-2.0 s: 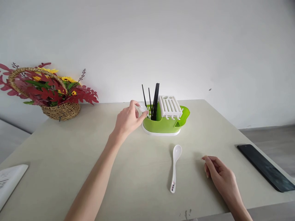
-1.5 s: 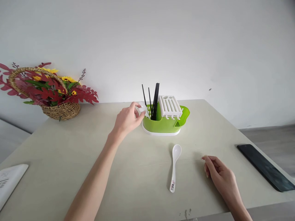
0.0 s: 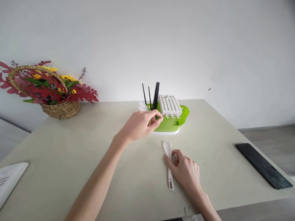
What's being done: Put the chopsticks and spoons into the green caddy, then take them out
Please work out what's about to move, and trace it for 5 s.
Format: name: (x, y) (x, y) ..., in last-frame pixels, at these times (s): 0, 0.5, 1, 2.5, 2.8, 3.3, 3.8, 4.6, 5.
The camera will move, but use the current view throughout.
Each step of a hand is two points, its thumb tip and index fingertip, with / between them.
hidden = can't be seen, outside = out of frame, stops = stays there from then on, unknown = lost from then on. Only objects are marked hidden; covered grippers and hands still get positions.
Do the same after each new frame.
green utensil caddy: (165, 119) (165, 119) (165, 119) (165, 119) (165, 119) (165, 119) (165, 119) (191, 108) (191, 111)
white soup spoon: (169, 164) (171, 163) (175, 168) (153, 117) (189, 108) stops
left hand: (161, 120)/(161, 122) (169, 139)/(165, 138) (169, 147)/(172, 151) (149, 116)/(154, 116) (148, 122)/(152, 114) (143, 133)/(137, 122) (158, 131)/(149, 117) (184, 122)/(174, 109) (176, 118)/(167, 107)
right hand: (167, 156)/(173, 159) (168, 156)/(176, 167) (171, 158)/(178, 170) (170, 161)/(172, 166) (170, 161)/(171, 166) (169, 160)/(172, 166) (164, 162)/(167, 169) (157, 156)/(162, 161) (162, 149)/(165, 156)

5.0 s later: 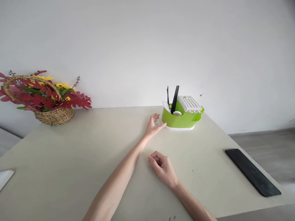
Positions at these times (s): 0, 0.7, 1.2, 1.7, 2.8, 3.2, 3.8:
left hand: (167, 125)/(158, 114) (134, 126)/(135, 125) (132, 129)/(134, 130) (138, 135)/(139, 134) (138, 136)/(140, 136) (138, 137)/(140, 137) (138, 137)/(140, 139)
right hand: (149, 157)/(152, 165) (142, 142)/(146, 147) (142, 141)/(143, 144) (142, 146)/(138, 140) (142, 149)/(137, 145) stops

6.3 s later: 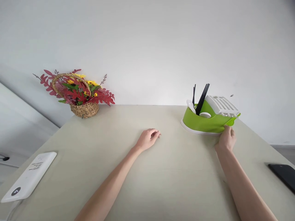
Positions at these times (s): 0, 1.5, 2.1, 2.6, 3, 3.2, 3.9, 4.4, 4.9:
green utensil caddy: (208, 118) (164, 130) (159, 137) stops
bunch of black chopsticks: (201, 100) (201, 100) (201, 100) (144, 116) (142, 117) (140, 116) (93, 149) (100, 134) (80, 158)
left hand: (160, 132)/(161, 137) (136, 119)/(146, 117) (119, 108)/(135, 112) (156, 93)/(151, 96) (150, 99)/(150, 106) (145, 92)/(146, 102) (102, 119)/(97, 121) (108, 129)/(107, 132) (108, 135)/(106, 135)
right hand: (225, 127)/(222, 127) (186, 132)/(181, 124) (181, 134)/(176, 124) (181, 134)/(174, 125) (180, 134)/(173, 127) (180, 135)/(173, 127) (178, 135)/(172, 128) stops

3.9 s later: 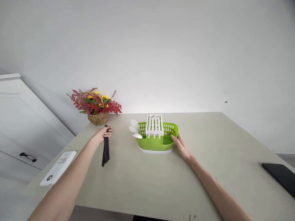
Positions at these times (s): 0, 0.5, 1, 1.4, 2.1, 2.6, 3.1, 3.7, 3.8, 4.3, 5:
bunch of black chopsticks: (106, 147) (111, 137) (97, 154) (98, 155) (97, 154) (98, 154) (105, 151) stops
left hand: (112, 125)/(109, 126) (117, 133)/(116, 136) (117, 138)/(115, 138) (117, 137)/(114, 135) (118, 137)/(111, 134) (119, 138)/(112, 134) (121, 129)/(118, 124) (146, 133)/(144, 125) (145, 132)/(144, 127) (144, 121)/(144, 124) (144, 122)/(141, 130)

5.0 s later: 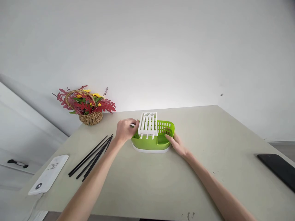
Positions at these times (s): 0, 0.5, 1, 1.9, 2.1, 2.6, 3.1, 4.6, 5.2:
bunch of white soup spoons: (132, 126) (131, 124) (131, 123) (110, 138) (105, 142) (111, 154) (113, 156) (117, 159) (118, 154)
left hand: (138, 121)/(135, 129) (135, 118)/(132, 128) (130, 101)/(132, 113) unknown

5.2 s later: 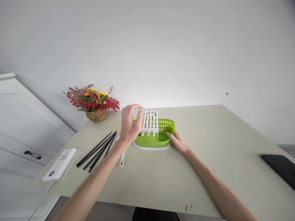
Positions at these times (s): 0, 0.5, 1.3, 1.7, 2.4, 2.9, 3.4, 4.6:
green utensil caddy: (153, 133) (153, 125) (123, 115) (119, 116) (117, 118) stops
left hand: (143, 112)/(145, 110) (155, 119)/(159, 106) (123, 108)/(124, 100) (120, 109)/(120, 101) (150, 167)/(144, 177) (150, 175)/(142, 185) (149, 173)/(142, 185) (150, 172)/(143, 182)
right hand: (167, 132)/(164, 129) (168, 130)/(167, 123) (165, 134)/(166, 125) (164, 136)/(164, 127) (164, 137)/(165, 130) (166, 138)/(166, 136) (164, 162)/(163, 158) (167, 172)/(163, 169)

